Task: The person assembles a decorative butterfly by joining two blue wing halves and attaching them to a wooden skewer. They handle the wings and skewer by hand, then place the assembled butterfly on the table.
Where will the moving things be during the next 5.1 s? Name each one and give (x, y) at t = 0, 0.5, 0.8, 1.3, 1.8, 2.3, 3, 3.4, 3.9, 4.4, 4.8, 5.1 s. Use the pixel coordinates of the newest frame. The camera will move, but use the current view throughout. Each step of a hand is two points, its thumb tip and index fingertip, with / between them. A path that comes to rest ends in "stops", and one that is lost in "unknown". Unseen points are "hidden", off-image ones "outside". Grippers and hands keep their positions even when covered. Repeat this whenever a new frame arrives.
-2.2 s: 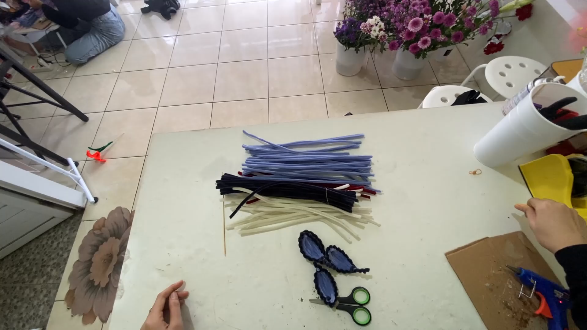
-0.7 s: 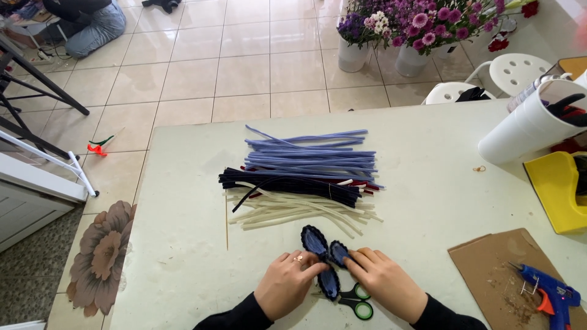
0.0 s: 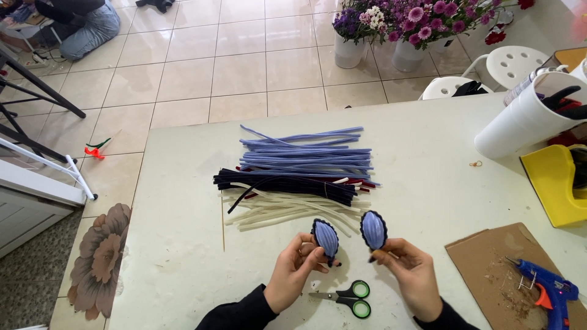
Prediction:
blue pipe-cleaner wing with dark edge: (326, 238) (329, 247) (329, 249) (319, 262) (280, 241) (288, 244) (302, 256) (306, 258) (302, 257) (292, 246) (294, 246) (304, 261)
blue pipe-cleaner wing with dark edge: (373, 229) (359, 244) (361, 248) (351, 247) (303, 211) (310, 213) (326, 228) (328, 229) (319, 223) (305, 214) (305, 214) (317, 226)
blue pipe-cleaner wing with dark edge: (315, 236) (315, 236) (315, 236) (315, 236) (315, 236) (320, 245) (355, 240) (348, 249) (338, 245) (325, 229) (324, 228) (336, 244)
blue pipe-cleaner wing with dark edge: hidden hidden hidden hidden hidden hidden hidden hidden hidden (332, 252) (347, 240) (359, 260)
left hand: (320, 250)/(322, 249) (340, 266)/(341, 258) (342, 267)/(340, 259) (339, 268)/(337, 265) (304, 238)/(293, 234) (310, 242)/(300, 235) (323, 258)/(316, 247) (322, 257)/(319, 249) (316, 248)/(310, 248) (305, 239)/(302, 230) (310, 241)/(304, 233) (316, 252)/(315, 244)
right hand: (377, 257)/(376, 248) (350, 268)/(351, 261) (353, 269)/(352, 263) (348, 268)/(344, 264) (316, 265)/(322, 248) (326, 267)/(329, 263) (339, 259)/(346, 242) (336, 263)/(338, 251) (342, 252)/(338, 240) (327, 255)/(334, 256) (359, 259)/(361, 249) (337, 277)/(350, 262)

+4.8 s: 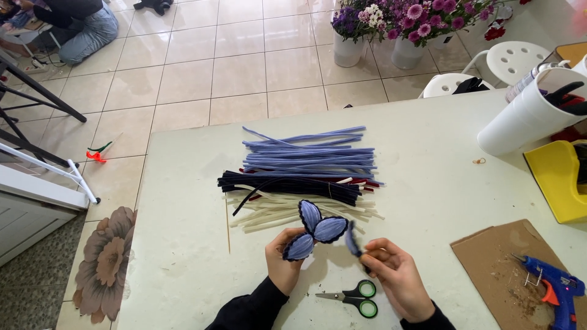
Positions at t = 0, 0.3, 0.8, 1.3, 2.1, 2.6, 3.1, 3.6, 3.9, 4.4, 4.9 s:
blue pipe-cleaner wing with dark edge: (299, 247) (309, 262) (318, 275) (309, 251) (326, 249) (317, 254) (311, 252) (307, 247) (314, 252) (314, 259) (320, 254)
blue pipe-cleaner wing with dark edge: (310, 215) (322, 227) (331, 237) (334, 227) (343, 243) (343, 243) (343, 243) (365, 253) (357, 256) (356, 256) (354, 271)
blue pipe-cleaner wing with dark edge: (330, 229) (343, 245) (355, 255) (346, 250) hidden hidden hidden (372, 271) stops
blue pipe-cleaner wing with dark edge: (352, 240) (365, 259) (359, 283) (381, 237) (357, 243) (348, 250) (336, 234) (331, 227) (338, 233) (343, 231) (345, 237)
left hand: (315, 242)/(309, 233) (322, 253)/(320, 245) (331, 265)/(327, 256) (331, 255)/(326, 243) (336, 262)/(339, 261) (334, 260)/(335, 254) (330, 256)/(325, 253) (327, 251)/(323, 247) (331, 256)/(328, 251) (334, 258)/(328, 255) (338, 263)/(334, 257)
right hand: (365, 259)/(366, 248) (343, 277)/(356, 262) (336, 282)/(360, 276) (365, 256)/(367, 240) (347, 267)/(348, 255) (348, 270)/(343, 268) (355, 250)/(350, 236) (351, 257)/(353, 255) (347, 253)/(341, 245) (349, 251)/(353, 245) (339, 251)/(337, 242)

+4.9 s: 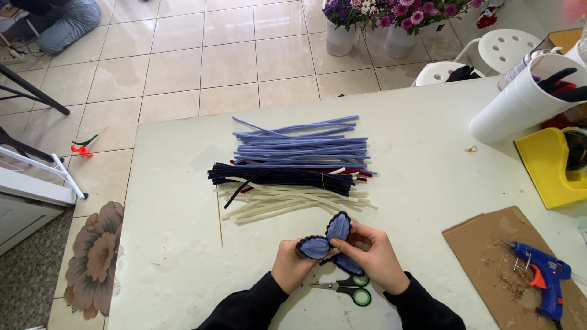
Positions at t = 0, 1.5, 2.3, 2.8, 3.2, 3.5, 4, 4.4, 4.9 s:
blue pipe-cleaner wing with dark edge: (314, 247) (309, 252) (315, 263) (315, 264) (303, 246) (306, 253) (319, 255) (322, 250) (324, 237)
blue pipe-cleaner wing with dark edge: (348, 262) (359, 247) hidden hidden (366, 226) (363, 230) (359, 237) stops
blue pipe-cleaner wing with dark edge: (338, 228) (333, 228) (341, 236) (337, 237) (340, 229) (347, 237) (346, 255) (346, 249) (346, 234)
left hand: (332, 255)/(328, 249) (331, 254)/(324, 245) (330, 263)/(331, 254) (326, 261)/(327, 252) (330, 251)/(326, 245) (330, 255)/(331, 250) (339, 269)/(339, 266) (340, 268)/(334, 268) (337, 259)/(339, 259)
right hand: (333, 243)/(331, 234) (367, 250)/(352, 238) (357, 236)/(356, 231) (340, 257)/(343, 247) (357, 239)/(366, 242) (356, 252)/(358, 249) (340, 269)/(338, 254) (336, 264)/(340, 252) (340, 251)/(342, 241)

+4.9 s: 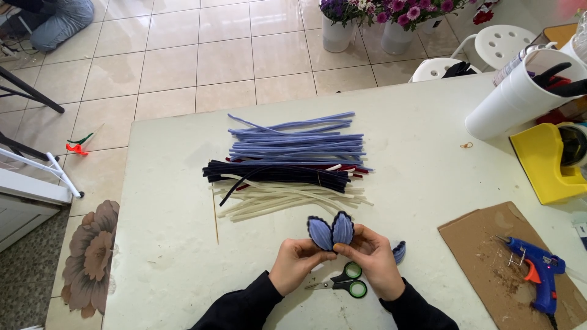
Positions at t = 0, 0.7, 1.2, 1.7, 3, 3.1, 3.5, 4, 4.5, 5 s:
blue pipe-cleaner wing with dark edge: (320, 233) (311, 250) (309, 254) (314, 258) (304, 248) (305, 247) (308, 250) (307, 248) (302, 247) (306, 249)
blue pipe-cleaner wing with dark edge: (355, 232) (355, 232) (355, 232) (355, 232) (352, 236) (349, 233) (352, 250) (340, 245) (336, 237) (333, 229)
blue pipe-cleaner wing with dark edge: (399, 251) (399, 251) (399, 251) (399, 251) (399, 251) (399, 251) (399, 251) (399, 251) (399, 251) (380, 255)
blue pipe-cleaner wing with dark edge: (342, 230) (340, 241) (345, 243) (342, 240) (326, 225) (325, 224) (325, 224) (329, 226) (319, 217) (315, 215)
left hand: (333, 255)/(335, 255) (327, 254)/(315, 260) (330, 257)/(328, 249) (330, 256)/(324, 254) (327, 248)/(320, 241) (327, 249)/(319, 242) (325, 250)/(320, 240) (317, 247)/(319, 239) (313, 245)/(313, 236) (313, 240)/(313, 238)
right hand: (336, 246)/(338, 237) (335, 257)/(335, 247) (339, 260)/(343, 247) (339, 257)/(342, 246) (357, 250)/(347, 231) (356, 244)/(349, 237) (358, 249)/(352, 243) (346, 241)/(339, 237) (374, 234)/(365, 227) (376, 265)/(374, 256)

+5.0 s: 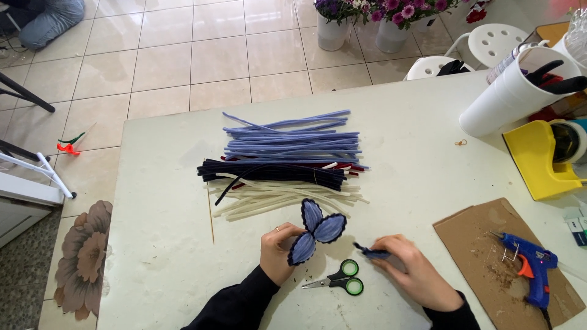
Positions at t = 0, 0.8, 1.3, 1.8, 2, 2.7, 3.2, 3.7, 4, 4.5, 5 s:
blue pipe-cleaner wing with dark edge: (302, 248) (305, 249) (303, 251) (303, 258) (293, 247) (309, 274) (320, 254) (299, 241) (304, 234) (306, 234) (286, 222)
blue pipe-cleaner wing with dark edge: (329, 228) (326, 220) (330, 223) (331, 222) (333, 227) (356, 272) (357, 272) (347, 252) (346, 267) (349, 268) (334, 259)
blue pipe-cleaner wing with dark edge: (376, 253) (328, 251) (327, 255) (329, 255) (314, 261) (333, 294) (325, 290) (334, 266) (326, 276) (333, 270) (318, 254)
blue pipe-cleaner wing with dark edge: (311, 215) (308, 213) (310, 218) (313, 216) (317, 214) hidden hidden (322, 225) (331, 232) (334, 234) (324, 222)
left hand: (309, 239)/(308, 237) (309, 239)/(307, 233) (293, 240)/(305, 234) (301, 244)/(308, 237) (308, 240)/(313, 235) (324, 274)/(326, 264) (327, 270)/(332, 268) (312, 251)/(320, 251) (315, 249)/(328, 230) (317, 253)/(323, 250) (301, 240)/(310, 237)
right hand: (372, 263)/(370, 254) (324, 253)/(321, 251) (324, 253)/(315, 248) (328, 252)/(319, 252) (360, 236)/(335, 246) (314, 279)/(306, 254) (327, 259)/(337, 253) (335, 228)/(321, 228) (331, 257)/(316, 230) (323, 255)/(317, 236) (345, 239)/(331, 231)

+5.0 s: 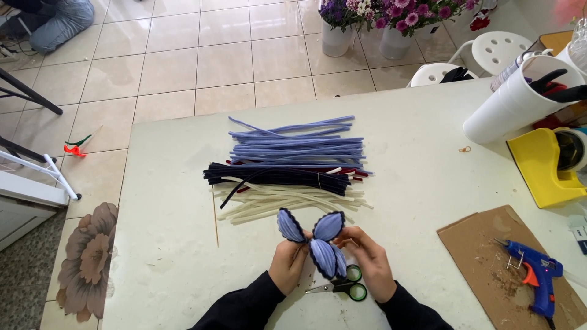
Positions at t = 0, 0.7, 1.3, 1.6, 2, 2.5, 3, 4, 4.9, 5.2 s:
blue pipe-cleaner wing with dark edge: (291, 225) (311, 226) (329, 243) (333, 233) (313, 232) (314, 251) (309, 240) (298, 237) (306, 246) (300, 245)
blue pipe-cleaner wing with dark edge: (338, 263) (343, 277) (348, 291) (348, 291) (348, 291) (348, 291) (348, 291) (346, 247) (344, 245) (339, 246)
blue pipe-cleaner wing with dark edge: (323, 258) (351, 267) (347, 306) stops
blue pipe-cleaner wing with dark edge: (328, 225) (346, 241) (352, 241) (356, 235) (347, 224) (341, 233) (341, 233) (327, 218) (324, 222) (320, 220)
left hand: (306, 243)/(315, 240) (323, 251)/(329, 248) (335, 267)/(327, 267) (337, 272)/(339, 255) (327, 253)/(328, 244) (329, 258)/(328, 244) (329, 252)/(331, 249) (316, 243)/(314, 233) (315, 245)/(317, 239) (307, 242)/(312, 235)
right hand: (349, 243)/(336, 235) (345, 250)/(346, 241) (335, 246)/(347, 244) (338, 238)/(348, 238) (358, 228)/(353, 229) (344, 239)/(346, 242) (345, 242)/(347, 244) (348, 252)/(345, 250) (351, 248)/(339, 243) (358, 265)/(358, 229)

